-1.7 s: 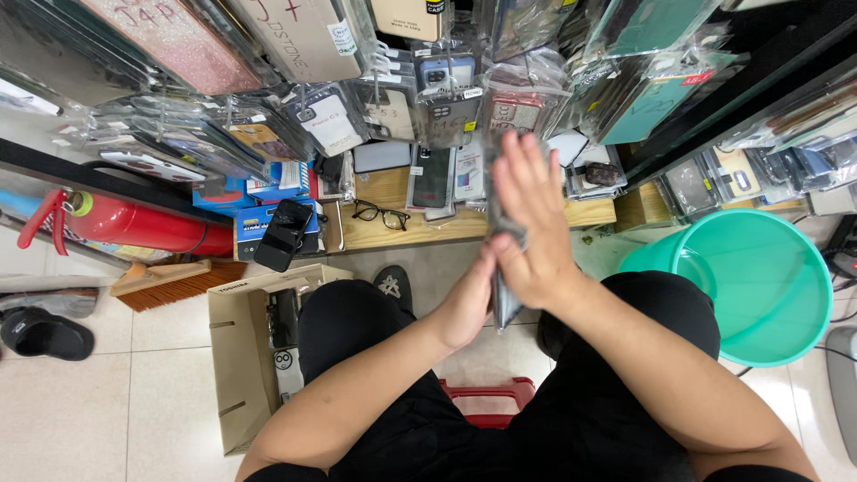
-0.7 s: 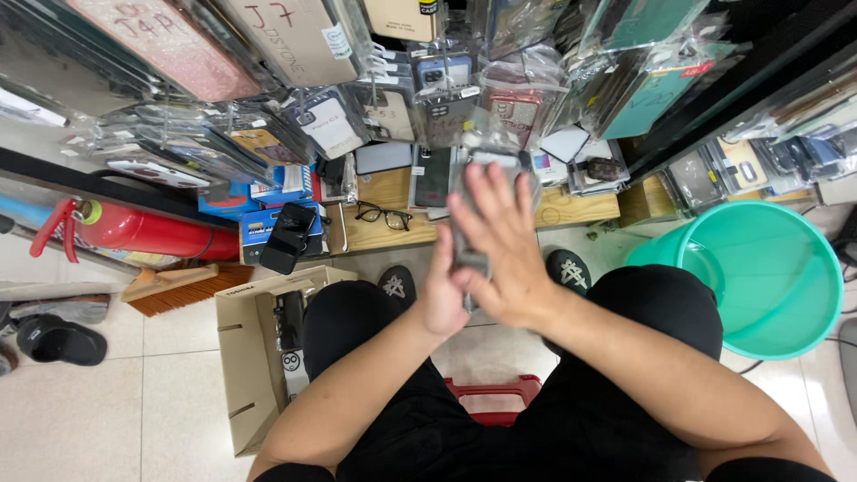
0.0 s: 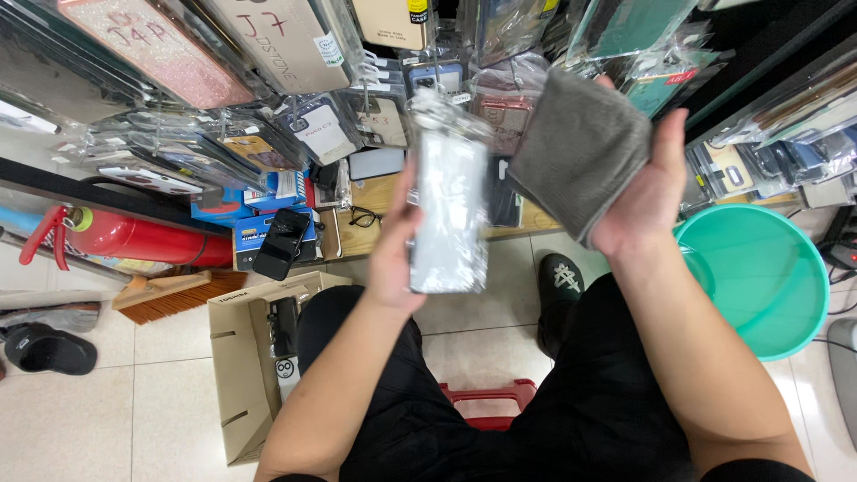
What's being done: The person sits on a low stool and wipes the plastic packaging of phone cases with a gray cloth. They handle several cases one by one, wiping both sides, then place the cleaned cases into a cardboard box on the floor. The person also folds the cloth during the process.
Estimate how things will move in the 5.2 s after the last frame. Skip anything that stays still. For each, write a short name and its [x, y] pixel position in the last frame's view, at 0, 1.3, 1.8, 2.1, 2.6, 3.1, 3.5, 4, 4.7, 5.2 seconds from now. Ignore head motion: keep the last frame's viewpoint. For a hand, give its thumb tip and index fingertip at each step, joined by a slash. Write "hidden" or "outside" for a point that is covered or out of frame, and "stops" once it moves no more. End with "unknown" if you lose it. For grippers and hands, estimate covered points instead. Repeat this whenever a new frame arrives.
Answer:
gray cloth: [578, 154] [525, 199] [466, 244] [496, 212] [538, 193] [480, 222] [544, 183] [446, 245] [539, 177] [431, 270]
smoky translucent phone case in plastic sleeve: [449, 208] [469, 224] [425, 200] [457, 219] [452, 210] [440, 213] [480, 236] [446, 188] [499, 241] [419, 189]
left hand: [429, 212]/[429, 147] [447, 238]/[451, 190] [412, 210]/[410, 164] [445, 231]/[451, 183] [431, 213]/[443, 169] [411, 199]/[447, 174] [435, 227]/[461, 209] [373, 202]/[454, 186] [491, 234]/[498, 191] [377, 199]/[414, 174]
right hand: [678, 110]/[578, 87] [536, 203]/[515, 148] [469, 276]/[450, 219] [502, 241]/[482, 179] [573, 172]/[557, 159] [472, 263]/[465, 196] [556, 180]/[535, 152] [422, 309]/[408, 242] [554, 137]/[542, 145] [428, 321]/[411, 248]

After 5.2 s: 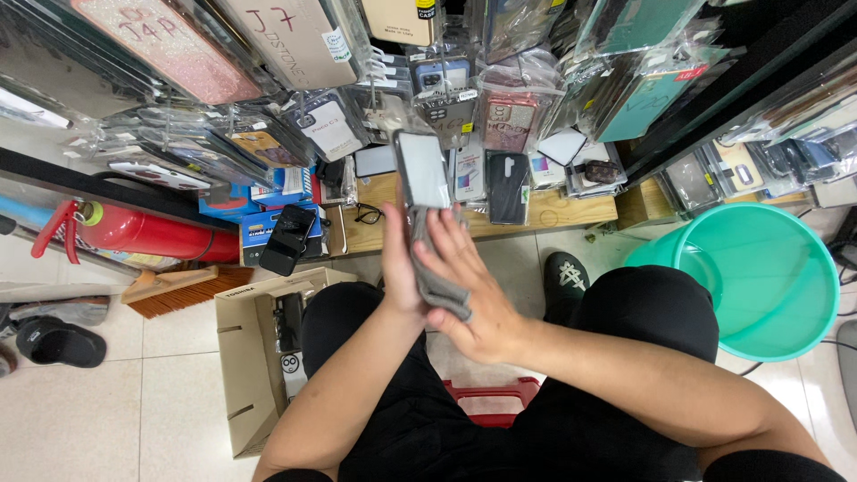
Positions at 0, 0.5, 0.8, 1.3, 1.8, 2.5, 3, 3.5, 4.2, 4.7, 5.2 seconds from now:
gray cloth: [435, 268] [507, 214] [466, 234] [459, 221] [458, 218] [476, 204] [515, 207] [460, 230] [483, 210] [541, 175] [505, 181]
smoky translucent phone case in plastic sleeve: [424, 187] [500, 274] [469, 288] [463, 290] [463, 282] [475, 272] [465, 256] [474, 296] [483, 281] [465, 240] [497, 274]
left hand: [383, 197]/[419, 173] [496, 249]/[501, 196] [490, 262]/[501, 222] [467, 240]/[474, 202] [463, 242]/[477, 212] [469, 259]/[470, 215] [459, 247]/[455, 194] [468, 257]/[482, 210] [477, 267]/[480, 207] [456, 245]/[444, 165] [483, 281]/[490, 193]
right hand: [432, 319]/[415, 246] [504, 231]/[490, 159] [491, 282]/[448, 220] [462, 283]/[431, 229] [470, 280]/[440, 232] [487, 264]/[458, 221] [531, 213]/[504, 186] [462, 286]/[438, 236] [496, 243]/[471, 208] [551, 192]/[524, 184] [504, 184]/[485, 160]

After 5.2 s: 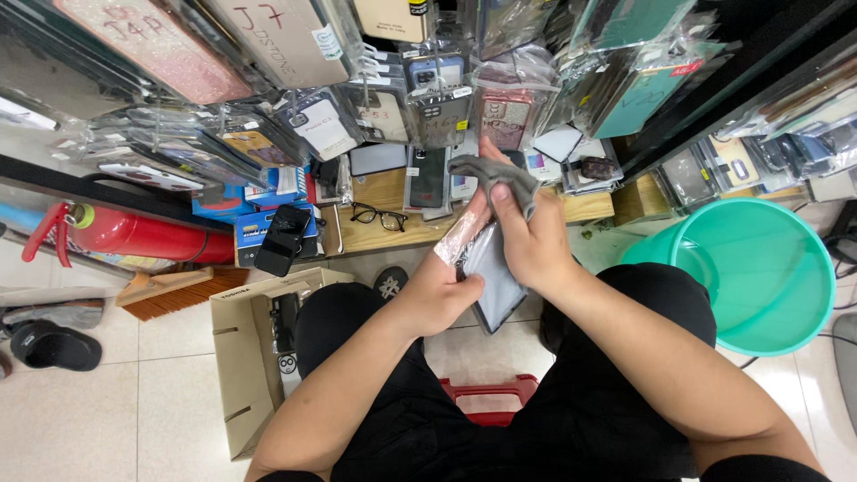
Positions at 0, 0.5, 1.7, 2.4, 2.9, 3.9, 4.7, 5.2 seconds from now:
gray cloth: [498, 178] [535, 187] [513, 203] [473, 207] [500, 175] [498, 196] [493, 218] [510, 186]
smoky translucent phone case in plastic sleeve: [491, 272] [483, 270] [464, 283] [479, 274] [494, 285] [474, 277] [442, 227] [478, 247]
left hand: [478, 279]/[483, 191] [468, 271]/[481, 195] [438, 267]/[445, 181] [475, 270]/[459, 179] [486, 292]/[496, 203] [458, 263]/[452, 180] [433, 203]/[442, 199] [460, 217]/[483, 199]
right hand: [497, 181]/[478, 157] [534, 219]/[506, 166] [529, 225]/[496, 184] [472, 226]/[466, 175] [516, 175]/[498, 191] [503, 214]/[484, 185] [529, 196]/[505, 183] [489, 246]/[474, 164]

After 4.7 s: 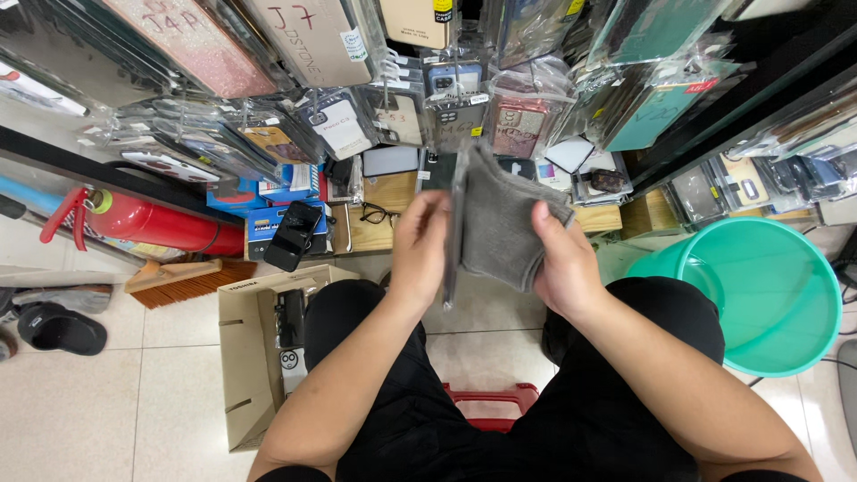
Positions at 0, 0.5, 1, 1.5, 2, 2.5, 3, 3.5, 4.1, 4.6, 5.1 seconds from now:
gray cloth: [506, 221] [528, 189] [444, 239] [518, 229] [563, 179] [472, 233] [512, 258] [636, 255] [638, 251] [638, 249] [595, 252]
smoky translucent phone case in plastic sleeve: [455, 228] [489, 249] [405, 161] [378, 165] [432, 185] [433, 191] [189, 274] [312, 322] [339, 305] stops
black phone case in plastic sleeve: hidden hidden hidden hidden hidden hidden [284, 318] [302, 312] [312, 309] [324, 315] [307, 322]
left hand: [447, 203]/[456, 200] [473, 219]/[497, 203] [377, 167]/[419, 157] [339, 170]/[373, 134] [405, 195]/[425, 159] [422, 191]/[440, 176] [177, 290]/[167, 271] [294, 329]/[292, 321] [325, 303]/[321, 301] [322, 338]/[312, 343] [313, 349]/[310, 351]
right hand: [543, 200]/[519, 187] [504, 246]/[493, 166] [431, 318]/[408, 273] [522, 161]/[512, 187] [611, 145]/[569, 145] [463, 270]/[452, 216] [523, 245]/[535, 269] [673, 246]/[669, 237] [670, 230]/[672, 218] [664, 231]/[673, 227] [615, 238]/[626, 226]

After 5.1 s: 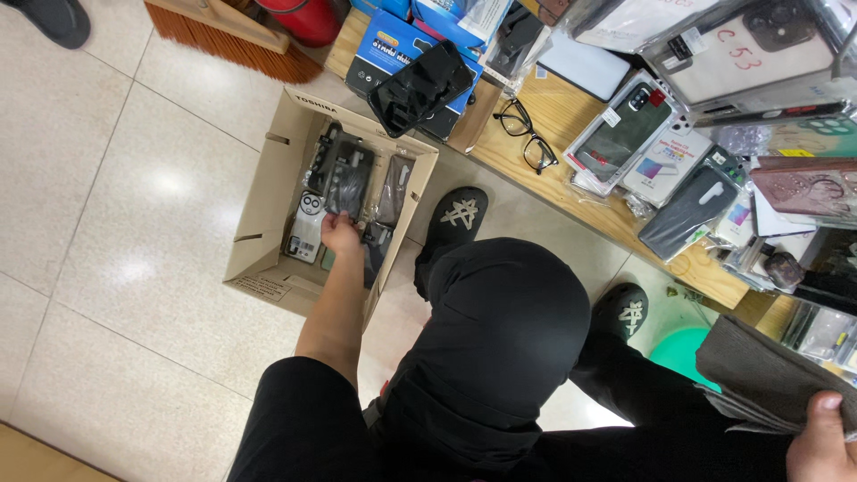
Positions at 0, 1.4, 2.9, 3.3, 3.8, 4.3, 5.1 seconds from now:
gray cloth: [769, 375] [758, 374] [839, 406] outside outside outside outside
black phone case in plastic sleeve: [348, 178] [369, 173] [634, 381] stops
left hand: [342, 213]/[338, 213] [372, 212]/[353, 199] [773, 417]/[806, 398] outside outside outside outside
right hand: [824, 393]/[835, 380] [807, 388]/[800, 436] outside outside outside outside outside

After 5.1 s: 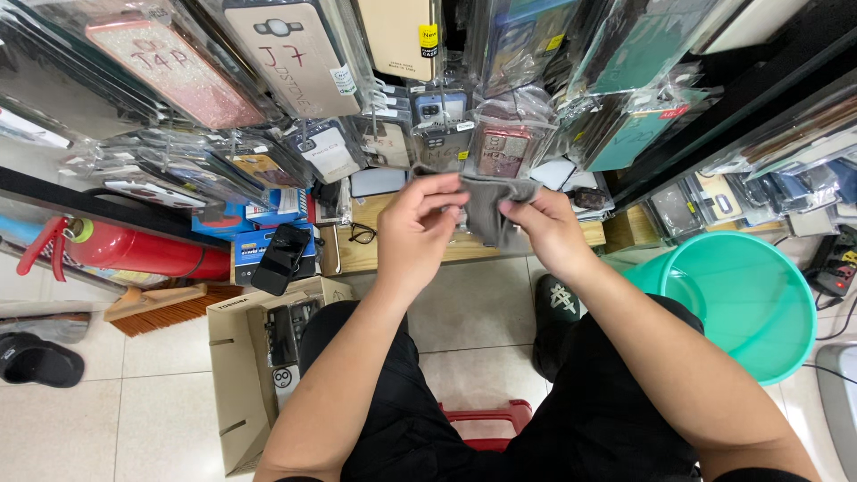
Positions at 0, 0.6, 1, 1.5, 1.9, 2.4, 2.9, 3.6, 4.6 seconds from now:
gray cloth: [487, 208] [477, 235] [466, 219] [453, 202] [449, 200] [451, 198] [450, 189] [470, 183] [482, 238]
left hand: [457, 213]/[457, 174] [457, 213]/[453, 200] [405, 176]/[392, 162] [389, 169]/[383, 157] [376, 163]/[367, 161] [339, 152]/[330, 155] [340, 154]/[321, 152] [348, 154]/[347, 155] [490, 219]/[477, 213]
right hand: [504, 202]/[492, 199] [483, 253]/[481, 238] [521, 234]/[517, 218] [522, 221]/[518, 207] [531, 215]/[532, 204] [545, 213]/[541, 189] [551, 196]/[559, 163] [590, 152]/[595, 151] [496, 222]/[498, 213]

